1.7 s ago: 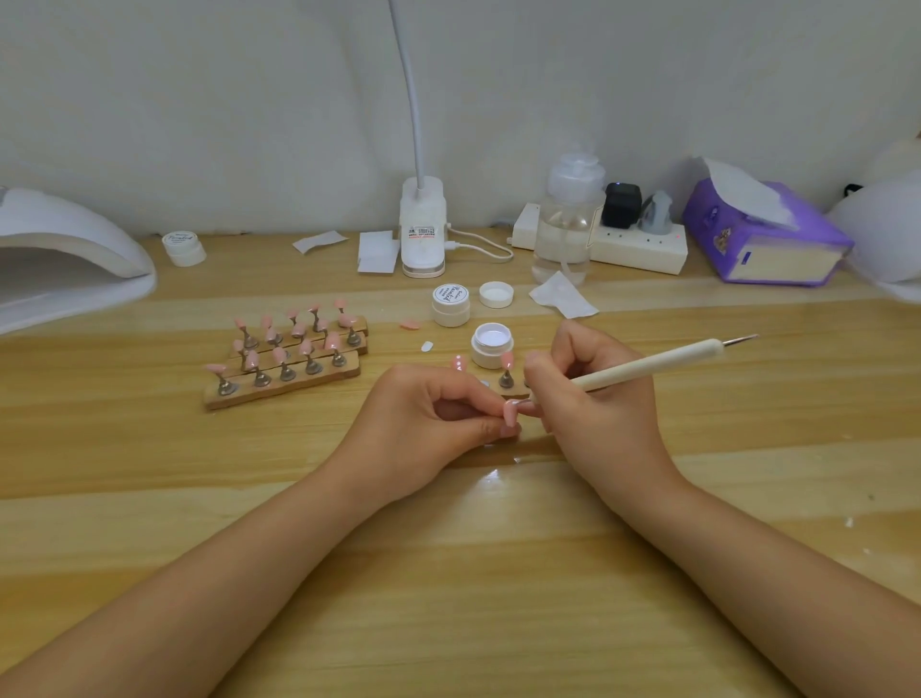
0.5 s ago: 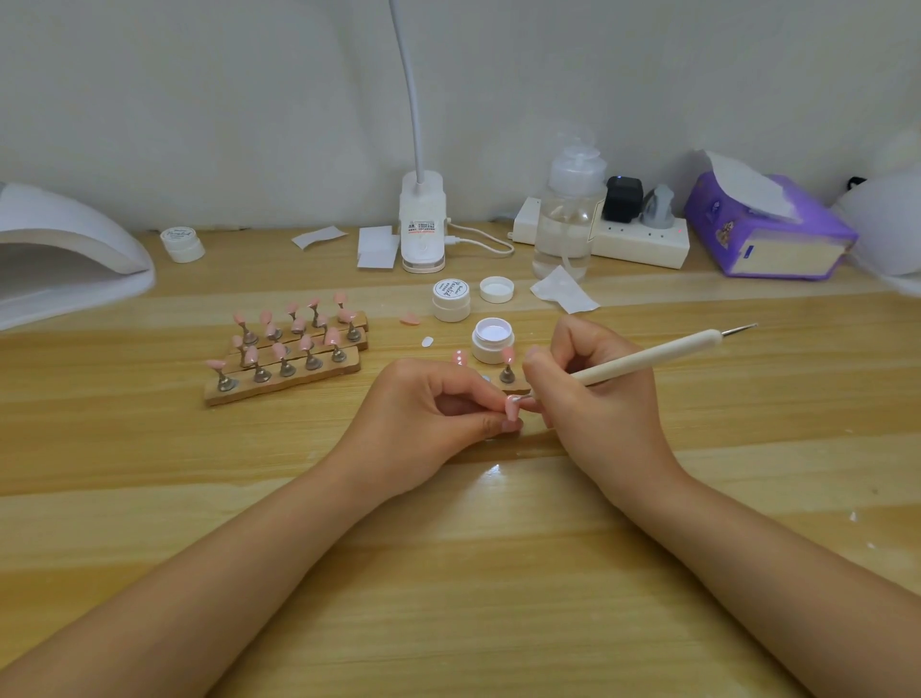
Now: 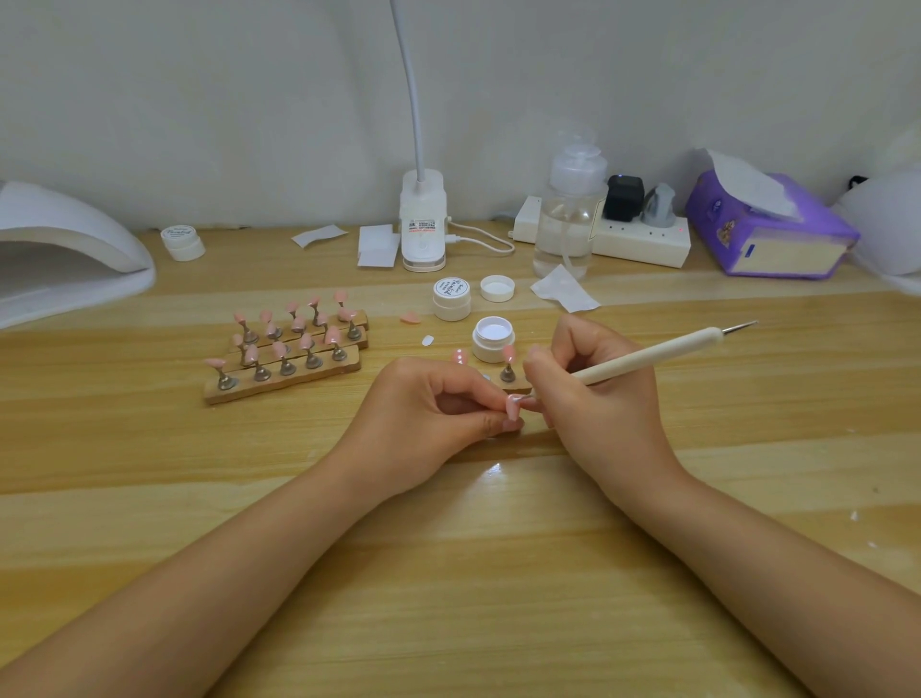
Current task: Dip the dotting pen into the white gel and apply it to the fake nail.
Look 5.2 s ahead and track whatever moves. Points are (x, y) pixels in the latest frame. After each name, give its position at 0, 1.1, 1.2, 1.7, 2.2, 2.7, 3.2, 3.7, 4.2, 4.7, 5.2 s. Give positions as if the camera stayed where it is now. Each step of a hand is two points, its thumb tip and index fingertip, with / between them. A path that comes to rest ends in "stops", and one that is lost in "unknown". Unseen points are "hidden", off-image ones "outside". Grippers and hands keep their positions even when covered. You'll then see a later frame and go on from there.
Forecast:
white dotting pen: (636, 360) (644, 360) (644, 360) (639, 358) (636, 359) (635, 358) (634, 357) (634, 357) (634, 357) (634, 357) (657, 356)
right hand: (520, 353)/(567, 384) (522, 326)/(564, 377) (521, 331)/(563, 379) (529, 353)/(570, 385) (521, 354)/(566, 389) (520, 356)/(567, 389) (518, 351)/(566, 389) (525, 355)/(570, 391) (522, 352)/(569, 390) (526, 356)/(568, 389) (536, 347)/(586, 384)

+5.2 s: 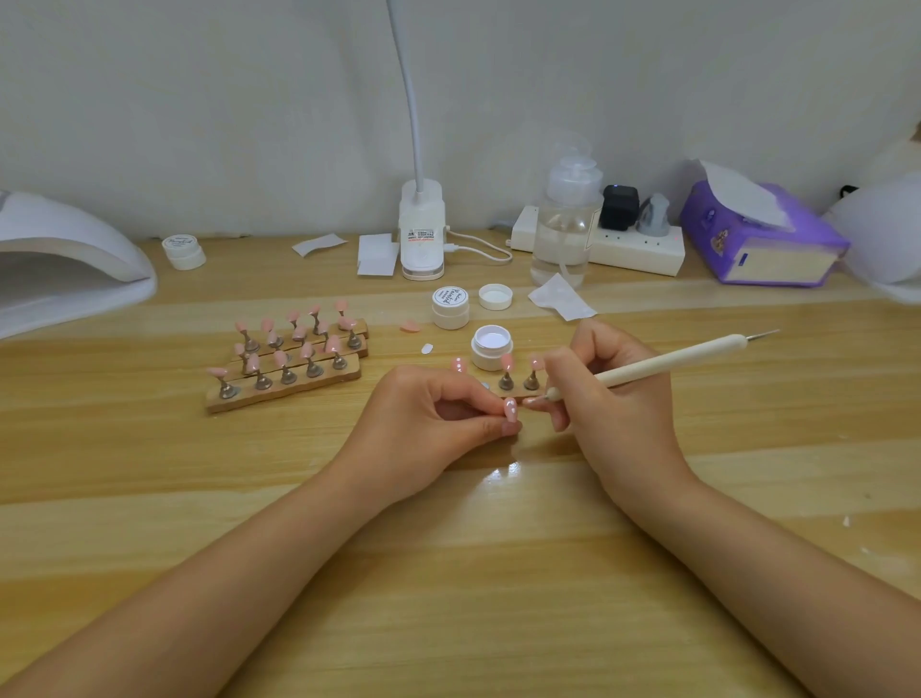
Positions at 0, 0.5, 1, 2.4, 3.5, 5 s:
white dotting pen: (652, 366) (639, 369) (632, 371) (629, 370) (687, 360) (683, 356)
pink fake nail on metal stand: (509, 410) (510, 410) (511, 410) (510, 412) (513, 401) (492, 364)
left hand: (514, 431)/(520, 416) (516, 430)/(521, 415) (514, 431)/(520, 416) (514, 432)/(520, 417) (525, 423)/(523, 414) (500, 381)/(490, 337)
right hand: (533, 356)/(583, 392) (525, 363)/(569, 398) (523, 365)/(566, 402) (521, 370)/(564, 405) (588, 301)/(616, 363) (586, 302)/(603, 354)

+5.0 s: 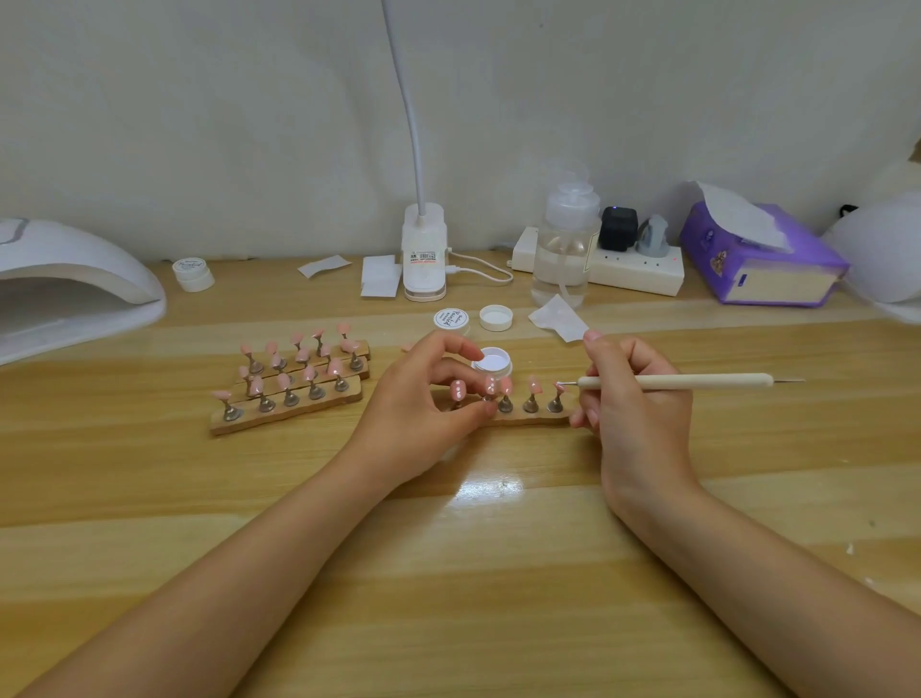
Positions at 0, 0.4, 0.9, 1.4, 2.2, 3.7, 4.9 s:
white dotting pen: (679, 381) (679, 381) (680, 380) (678, 381) (674, 382) (642, 419) (639, 403)
pink fake nail on metal stand: (489, 389) (486, 389) (465, 400) stops
pink fake nail on metal stand: (505, 394) (505, 394) (505, 394) (484, 395) (494, 409) (510, 441) (512, 444)
wooden nail stand base: (508, 416) (508, 416) (488, 424) (500, 421) stops
left hand: (499, 404)/(489, 361) (503, 406)/(489, 363) (490, 427)/(486, 384) (502, 412)/(496, 410) (493, 415)/(498, 418) (513, 448)/(526, 441) (514, 453)/(532, 437)
right hand: (583, 327)/(600, 379) (582, 329)/(603, 383) (582, 329)/(605, 384) (582, 332)/(608, 382) (577, 332)/(601, 384) (527, 367)/(559, 409) (522, 371)/(572, 416)

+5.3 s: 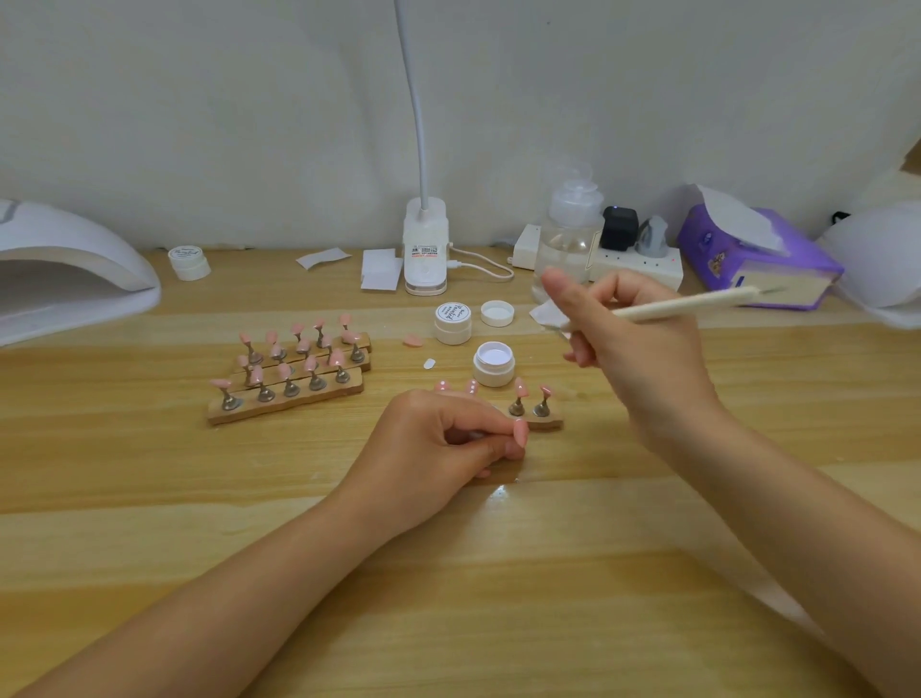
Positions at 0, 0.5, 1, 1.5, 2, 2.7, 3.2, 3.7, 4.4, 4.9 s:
white dotting pen: (662, 308) (551, 280) (531, 290) (546, 270) (609, 271) (651, 392) (643, 391) stops
right hand: (543, 267)/(585, 316) (467, 288)/(523, 319) (457, 304)/(514, 327) (469, 273)/(518, 306) (521, 243)/(548, 296) (519, 352)/(580, 405) (529, 382)/(573, 414) (521, 380)/(573, 415) stops

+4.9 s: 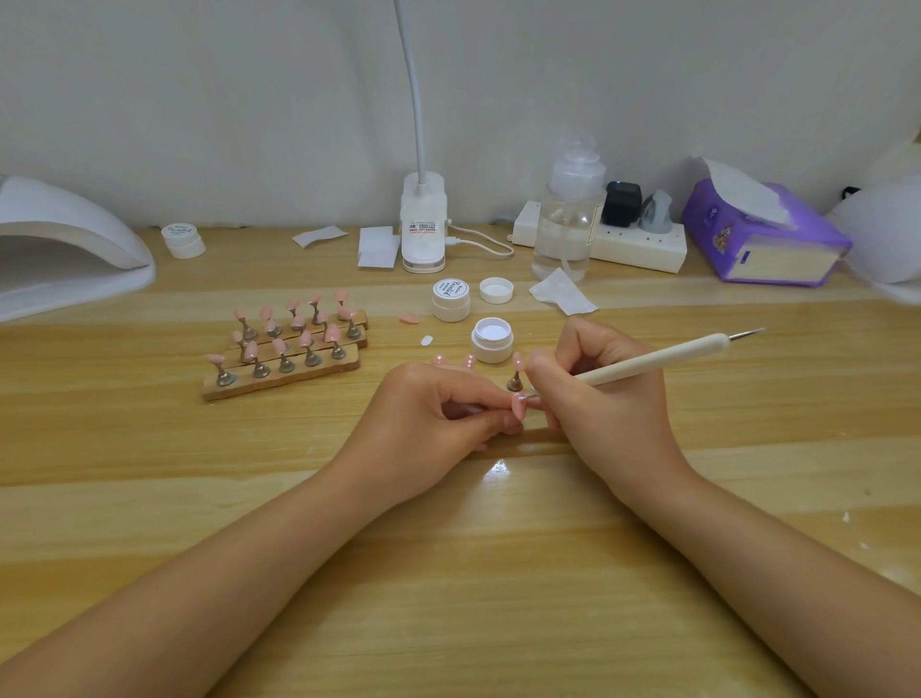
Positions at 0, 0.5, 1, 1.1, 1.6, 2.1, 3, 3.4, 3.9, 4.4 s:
right hand: (516, 356)/(568, 389) (534, 354)/(578, 380) (535, 359)/(579, 387) (532, 362)/(578, 390) (520, 361)/(572, 395) (518, 361)/(570, 397) (518, 363)/(571, 395) (518, 361)/(570, 395) (518, 362)/(570, 396) (537, 349)/(578, 382)

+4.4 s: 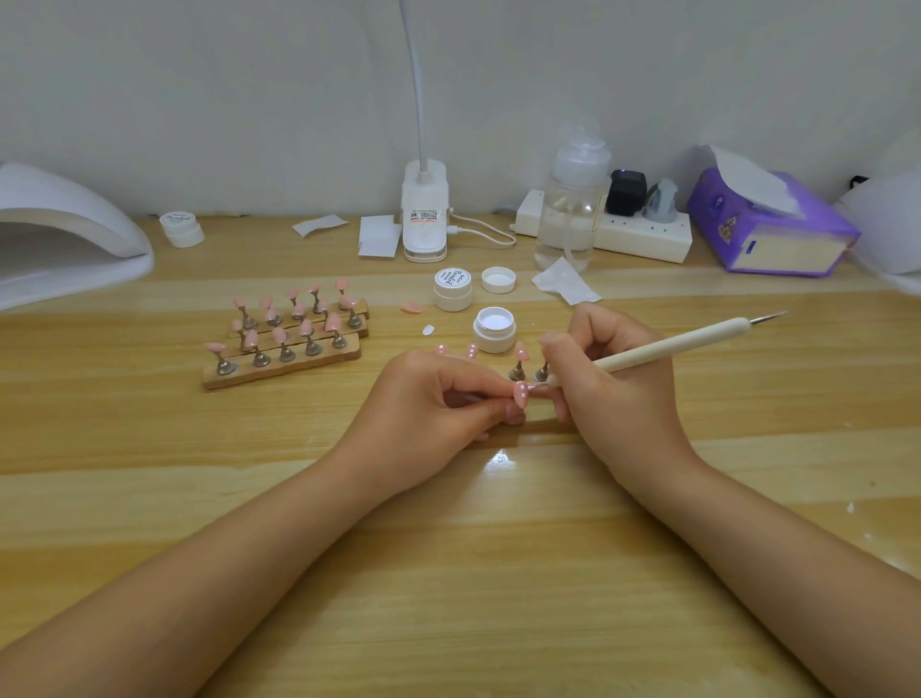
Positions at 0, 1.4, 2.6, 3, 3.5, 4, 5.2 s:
right hand: (540, 338)/(582, 370) (531, 350)/(579, 387) (523, 348)/(579, 384) (524, 350)/(581, 386) (523, 351)/(579, 385) (523, 348)/(579, 384) (530, 354)/(581, 383)

